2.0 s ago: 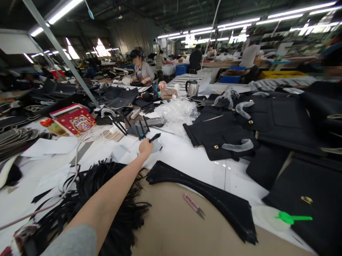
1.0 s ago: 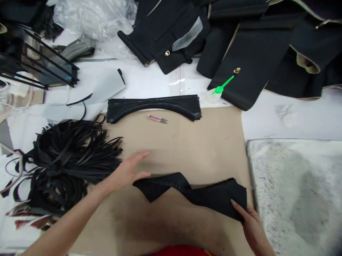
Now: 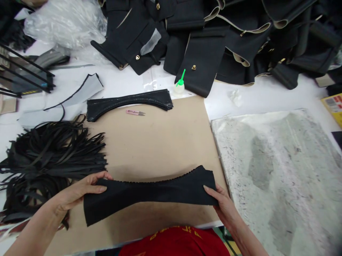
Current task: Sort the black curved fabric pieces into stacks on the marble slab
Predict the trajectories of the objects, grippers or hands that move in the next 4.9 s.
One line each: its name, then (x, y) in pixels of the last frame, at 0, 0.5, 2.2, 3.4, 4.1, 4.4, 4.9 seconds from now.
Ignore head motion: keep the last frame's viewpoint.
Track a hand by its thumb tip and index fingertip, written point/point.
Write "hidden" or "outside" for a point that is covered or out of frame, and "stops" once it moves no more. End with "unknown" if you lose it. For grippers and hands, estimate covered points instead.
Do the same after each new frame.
bunch of black curved fabric pieces: (152, 191) (162, 187) (162, 190) (157, 189) (163, 189) stops
left hand: (106, 188)/(111, 180) (124, 179)/(115, 167) (114, 186)/(110, 185) (97, 193)/(101, 190) (127, 193)/(122, 181) (131, 191)/(129, 182) (131, 162)/(130, 156)
right hand: (206, 187)/(202, 179) (202, 182)/(200, 178) (204, 187)/(208, 178) (115, 190)/(115, 195) unknown

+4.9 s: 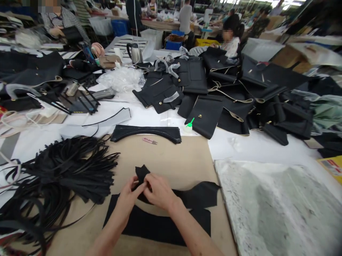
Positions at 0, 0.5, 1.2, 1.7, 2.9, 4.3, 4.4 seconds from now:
black curved fabric piece: (179, 198) (167, 192) (165, 174) (165, 168) (162, 168) stops
left hand: (147, 182)/(144, 177) (135, 181)/(133, 180) (127, 166)/(123, 157) (141, 169)/(138, 158) (94, 221)/(96, 220) (150, 226)/(148, 222) (169, 233)/(171, 229)
right hand: (146, 185)/(144, 186) (207, 189)/(215, 187) (196, 169)/(203, 165) (188, 172)/(190, 163) (120, 220)/(116, 223) unknown

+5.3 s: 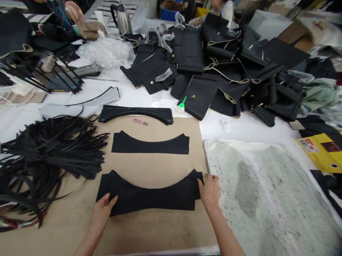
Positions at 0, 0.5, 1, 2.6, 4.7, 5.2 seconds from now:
bunch of black curved fabric pieces: (147, 203) (147, 203) (147, 203) (150, 196) stops
black curved fabric piece: (154, 196) (156, 192) (151, 150) (152, 146) stops
black curved fabric piece: hidden hidden hidden hidden (184, 191) (213, 191)
left hand: (117, 195)/(113, 194) (117, 190)/(114, 190) (112, 146)/(112, 145) (112, 184)/(98, 194) (148, 206)/(157, 195) (155, 203)/(163, 193)
right hand: (202, 179)/(207, 177) (200, 178)/(201, 179) (189, 147)/(195, 144) (156, 194)/(158, 186) (208, 181)/(205, 180) unknown

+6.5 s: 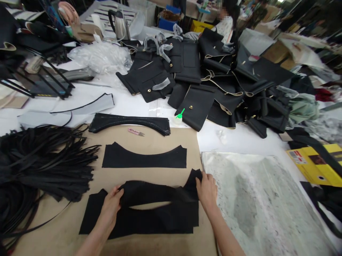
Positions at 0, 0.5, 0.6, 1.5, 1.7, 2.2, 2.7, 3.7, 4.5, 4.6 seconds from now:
black curved fabric piece: (159, 192) (165, 192) (165, 188) (146, 163) (145, 161) (146, 162) (152, 162) (147, 163) (152, 162) (152, 162)
left hand: (125, 189)/(124, 187) (125, 182)/(125, 185) (122, 183)/(123, 184) (103, 155)/(102, 158) (108, 154)/(104, 158) (109, 156)/(103, 162) (106, 156)/(102, 162) (108, 155)/(104, 160) stops
right hand: (199, 178)/(200, 173) (201, 177)/(202, 177) (203, 175)/(205, 175) (184, 159)/(184, 159) (181, 159)/(180, 159) stops

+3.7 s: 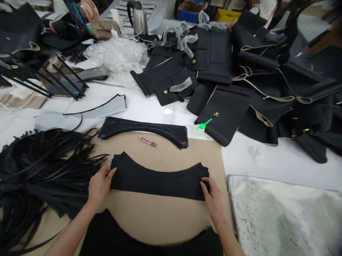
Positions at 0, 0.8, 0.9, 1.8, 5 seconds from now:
left hand: (116, 168)/(111, 173) (114, 168)/(111, 173) (114, 168)/(111, 173) (157, 198)/(163, 189) unknown
right hand: (205, 183)/(203, 180) (201, 183)/(202, 180) (201, 183)/(202, 180) (208, 184)/(206, 179) (202, 191)/(203, 192)

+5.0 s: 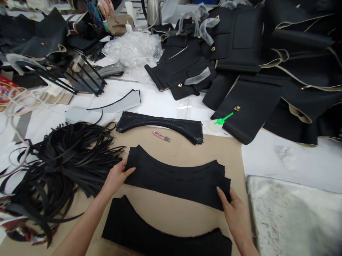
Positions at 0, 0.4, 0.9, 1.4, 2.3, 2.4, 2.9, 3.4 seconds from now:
black curved fabric piece: (175, 183) (174, 181) (176, 183) (176, 182) (175, 181) (175, 183) (174, 181) (176, 193)
right hand: (219, 189)/(219, 191) (222, 186)/(221, 191) (218, 188)/(222, 196) (218, 188)/(221, 193) (222, 187)/(225, 195) (221, 187)/(224, 195) (219, 192)/(215, 187) outside

